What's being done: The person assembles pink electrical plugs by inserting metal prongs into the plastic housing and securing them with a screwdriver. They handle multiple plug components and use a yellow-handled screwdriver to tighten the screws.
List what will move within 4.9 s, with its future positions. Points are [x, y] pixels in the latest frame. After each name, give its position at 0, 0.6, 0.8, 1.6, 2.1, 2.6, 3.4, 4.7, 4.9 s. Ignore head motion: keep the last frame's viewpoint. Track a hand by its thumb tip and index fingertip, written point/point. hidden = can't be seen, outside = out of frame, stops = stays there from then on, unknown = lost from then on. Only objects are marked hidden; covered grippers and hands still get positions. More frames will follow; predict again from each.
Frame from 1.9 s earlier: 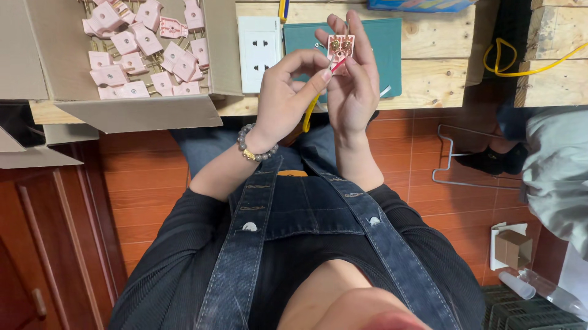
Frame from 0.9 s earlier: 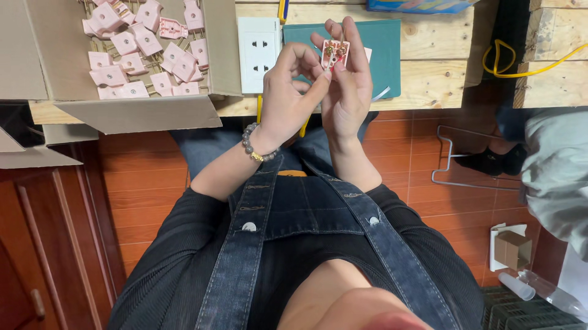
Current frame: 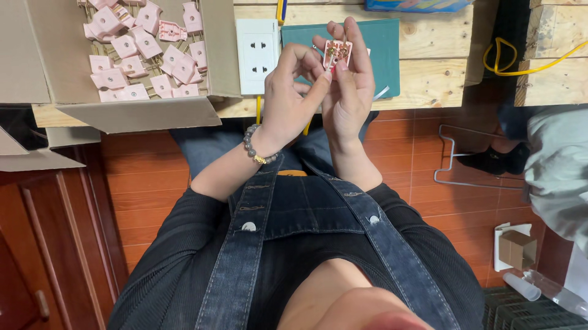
open pink plug housing with prongs: [337, 55] [339, 56] [338, 56] [335, 58] [335, 59] [337, 58] [338, 59] [330, 70] [330, 70]
yellow cable with red and white wires: [307, 126] [319, 108] [319, 108] [317, 108] [318, 109] [318, 106] [316, 106] [310, 108] [310, 108]
left hand: [327, 76]/[314, 71] [328, 71]/[324, 62] [326, 70]/[324, 59] [321, 67]/[321, 60] [322, 68]/[324, 59] [324, 70]/[324, 58] [323, 71]/[328, 60] [322, 66]/[319, 64] [323, 64]/[321, 63]
right hand: [337, 64]/[347, 28] [338, 66]/[349, 33] [338, 65]/[349, 33] [334, 69]/[346, 36] [335, 69]/[344, 37] [332, 67]/[345, 38] [332, 68]/[345, 39] [323, 72]/[333, 42] [324, 73]/[332, 41]

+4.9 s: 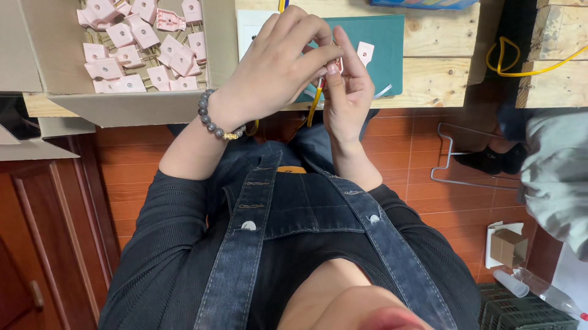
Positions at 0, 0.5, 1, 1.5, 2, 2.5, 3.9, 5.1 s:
yellow cable with red and white wires: [314, 105] [314, 104] [313, 102] [314, 102] [315, 103] [313, 105] [311, 117] [313, 111]
left hand: [328, 59]/[327, 59] [328, 61]/[333, 56] [328, 55]/[330, 50] [321, 58]/[322, 54] [323, 64]/[321, 59] [321, 63]/[323, 61] [331, 62]/[330, 38] [318, 56]/[326, 59]

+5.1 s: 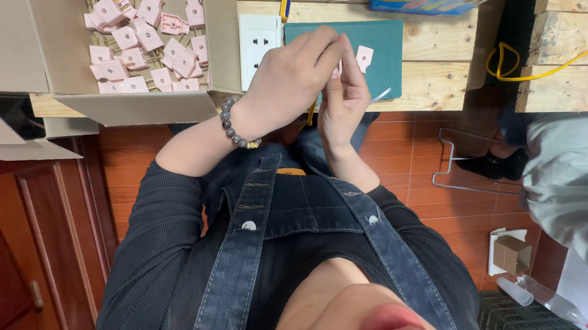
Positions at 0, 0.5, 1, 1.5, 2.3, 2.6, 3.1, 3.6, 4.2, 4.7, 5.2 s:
open pink plug housing with prongs: [339, 67] [338, 63] [343, 66] [345, 61] [342, 64] [344, 58] [342, 56] [346, 55] [342, 47] [336, 45] [335, 47]
yellow cable with red and white wires: [311, 113] [312, 112] [315, 104] [318, 106] [312, 112] [310, 115] [319, 99] [321, 99] [320, 91] [316, 87] [314, 89]
left hand: [317, 59]/[324, 62] [319, 54]/[320, 60] [322, 58]/[330, 62] [328, 58]/[335, 64] [327, 54]/[329, 62] [332, 59]/[344, 51] [336, 59]/[338, 48] [332, 60]/[334, 54] [327, 55]/[330, 44] [322, 50]/[321, 47] [322, 53]/[315, 57]
right hand: [331, 73]/[345, 45] [331, 73]/[343, 47] [335, 73]/[346, 46] [337, 72]/[349, 45] [335, 75]/[348, 49] [340, 68]/[352, 40] [343, 67]/[354, 37] [345, 66]/[356, 35] [341, 54]/[350, 28] [336, 51]/[344, 28] [331, 52]/[340, 31]

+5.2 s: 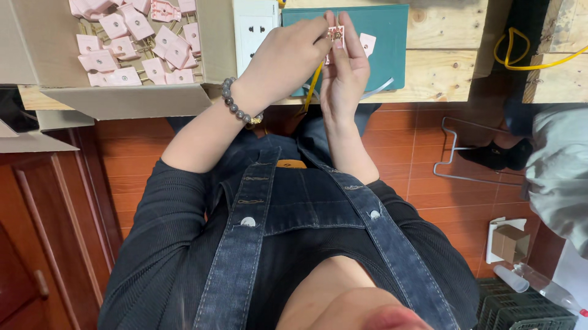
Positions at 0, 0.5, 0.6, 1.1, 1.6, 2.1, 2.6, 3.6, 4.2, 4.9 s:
open pink plug housing with prongs: [336, 39] [333, 40] [333, 41] [332, 41] [337, 40] [336, 44] [339, 49] [335, 55] stops
yellow cable with red and white wires: [314, 84] [311, 89] [311, 88] [306, 93] [310, 88] [314, 84] [315, 90] [311, 95] [311, 97] [307, 111]
left hand: [323, 47]/[316, 50] [323, 50]/[318, 47] [323, 51]/[318, 46] [308, 51]/[315, 49] [322, 41]/[316, 50] [315, 48]/[313, 51] [325, 66]/[326, 59] [324, 59]/[323, 56] [323, 61]/[328, 55] [326, 63]/[328, 55]
right hand: [333, 45]/[342, 21] [330, 48]/[339, 23] [330, 48]/[338, 23] [325, 50]/[335, 25] [334, 47]/[344, 22] [336, 51]/[344, 26] [339, 59]/[350, 30] [332, 66]/[344, 37] stops

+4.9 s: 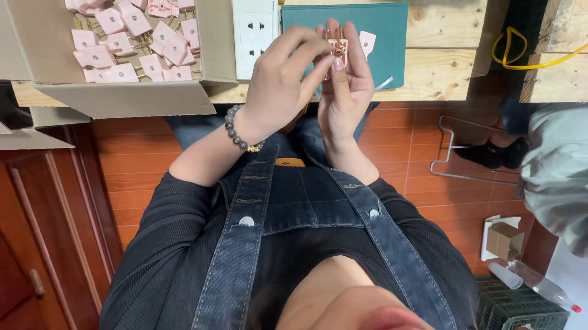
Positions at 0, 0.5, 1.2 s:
yellow cable with red and white wires: [307, 106] [309, 100] [313, 91]

